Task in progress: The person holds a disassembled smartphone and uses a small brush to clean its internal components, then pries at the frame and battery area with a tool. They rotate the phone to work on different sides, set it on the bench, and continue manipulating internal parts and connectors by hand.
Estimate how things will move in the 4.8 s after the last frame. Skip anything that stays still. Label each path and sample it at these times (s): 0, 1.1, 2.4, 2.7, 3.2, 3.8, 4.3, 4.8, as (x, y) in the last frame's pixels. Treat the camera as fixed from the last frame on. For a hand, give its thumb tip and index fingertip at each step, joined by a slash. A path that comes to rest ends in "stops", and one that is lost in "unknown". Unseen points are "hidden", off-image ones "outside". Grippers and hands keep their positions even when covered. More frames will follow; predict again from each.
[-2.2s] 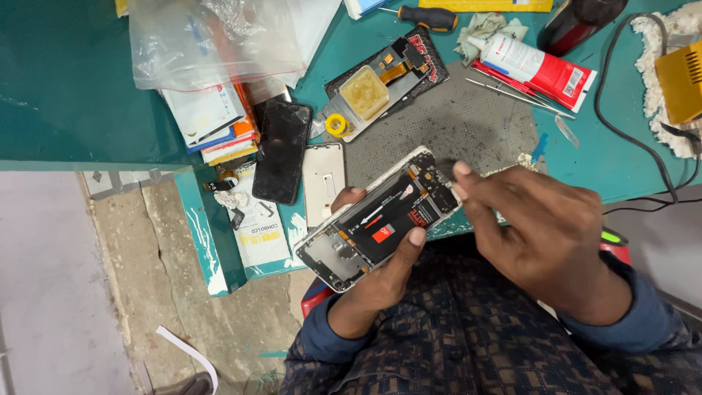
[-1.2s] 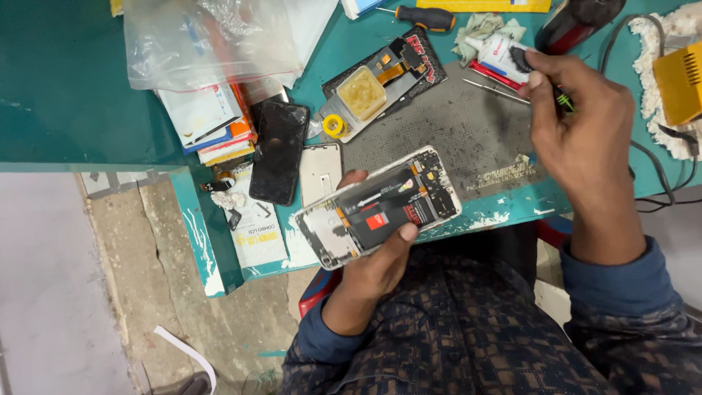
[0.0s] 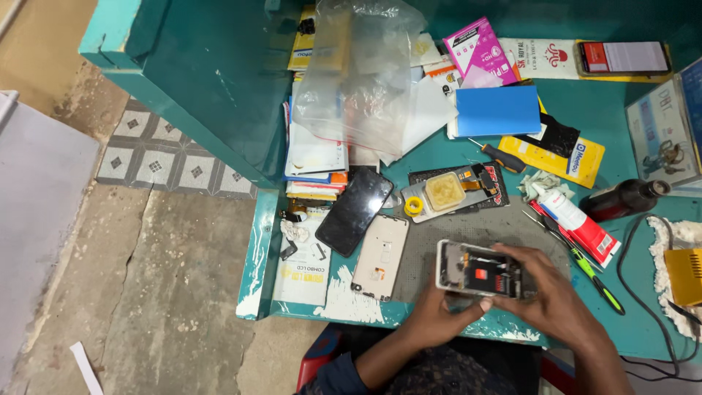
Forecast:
left hand: (484, 304)/(454, 246) (438, 274)/(434, 254) (447, 290)/(437, 277) (448, 288)/(439, 277) (455, 307)/(441, 287) (459, 304)/(445, 284) (460, 302)/(447, 283) (455, 292)/(442, 276)
right hand: (489, 305)/(498, 246) (521, 268)/(528, 253) (513, 274)/(522, 266) (515, 274)/(525, 268) (514, 298)/(528, 294) (519, 300)/(532, 294) (519, 296)/(531, 290) (512, 288)/(524, 284)

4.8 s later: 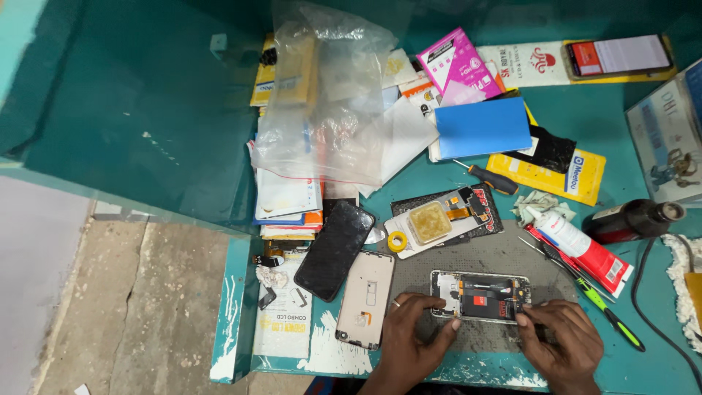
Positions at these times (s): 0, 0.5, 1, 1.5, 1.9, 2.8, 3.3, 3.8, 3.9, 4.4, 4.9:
disassembled white-framed smartphone: (480, 297) (474, 284) stops
left hand: (456, 323)/(441, 306) (447, 307)/(435, 292) stops
right hand: (519, 312)/(531, 309) (508, 296)/(519, 295) (506, 296)/(515, 297) (506, 296)/(515, 298) stops

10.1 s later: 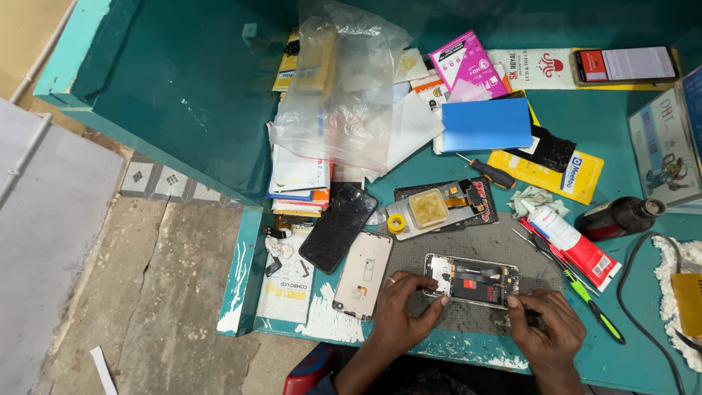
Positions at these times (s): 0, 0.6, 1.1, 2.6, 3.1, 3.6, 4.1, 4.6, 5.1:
left hand: (444, 300)/(433, 288) (459, 392)/(459, 389) (471, 382)/(448, 377) (445, 361)/(438, 347) (444, 361)/(438, 346) (444, 361)/(439, 345) stops
right hand: (510, 293)/(518, 297) (508, 288)/(517, 289) (492, 293)/(501, 291) (512, 291)/(521, 295) stops

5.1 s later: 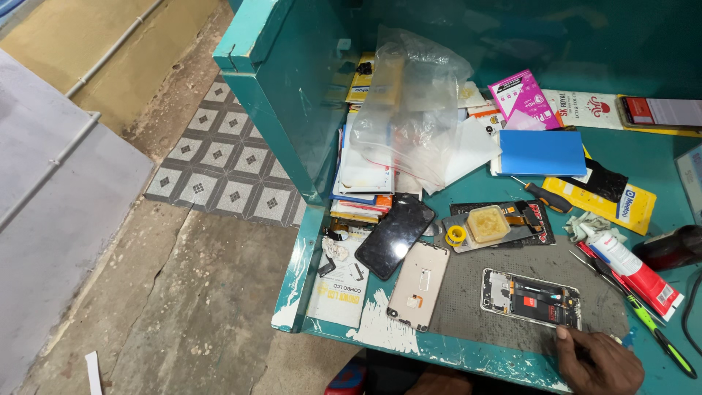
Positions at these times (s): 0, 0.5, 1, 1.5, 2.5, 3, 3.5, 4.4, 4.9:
left hand: outside/(466, 377) outside/(466, 377) outside/(467, 373) (478, 385)/(471, 357) (534, 340)/(522, 326) (534, 327)/(527, 314) (526, 370)/(558, 345) (510, 370)/(511, 365) (510, 365)/(514, 363)
right hand: (555, 322)/(565, 326) (558, 323)/(567, 330) (558, 323)/(566, 328) (547, 313)/(558, 316) (534, 360)/(536, 330) (502, 356)/(508, 334) (523, 334)/(531, 299) (528, 318)/(539, 309) (529, 318)/(540, 311)

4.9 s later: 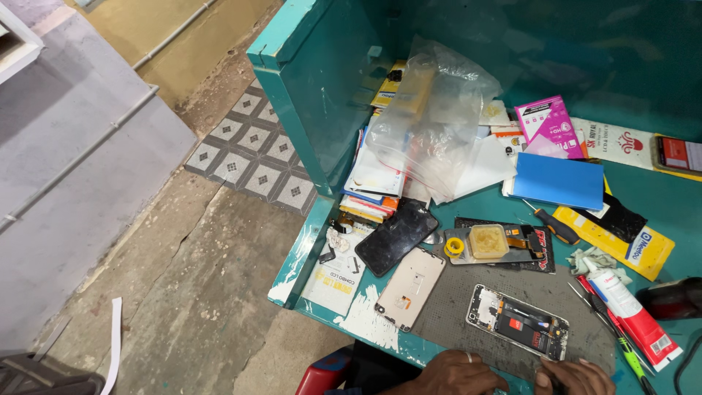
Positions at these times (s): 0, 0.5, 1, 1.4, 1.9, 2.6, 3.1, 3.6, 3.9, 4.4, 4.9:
left hand: (496, 387)/(499, 386) (495, 392)/(499, 390) (497, 392)/(498, 389) (496, 392)/(501, 390) (494, 393)/(499, 391) (495, 393)/(502, 391) (496, 394)/(500, 391) outside (450, 367)/(443, 365) (455, 366)/(452, 328) (382, 284)/(386, 272)
right hand: (524, 345)/(536, 341) (527, 346)/(538, 341) (525, 346)/(538, 343) (525, 345)/(537, 342) (526, 347)/(537, 345) (528, 349)/(538, 348) (528, 348)/(537, 346) outside/(569, 384) outside (557, 386)/(563, 372) outside

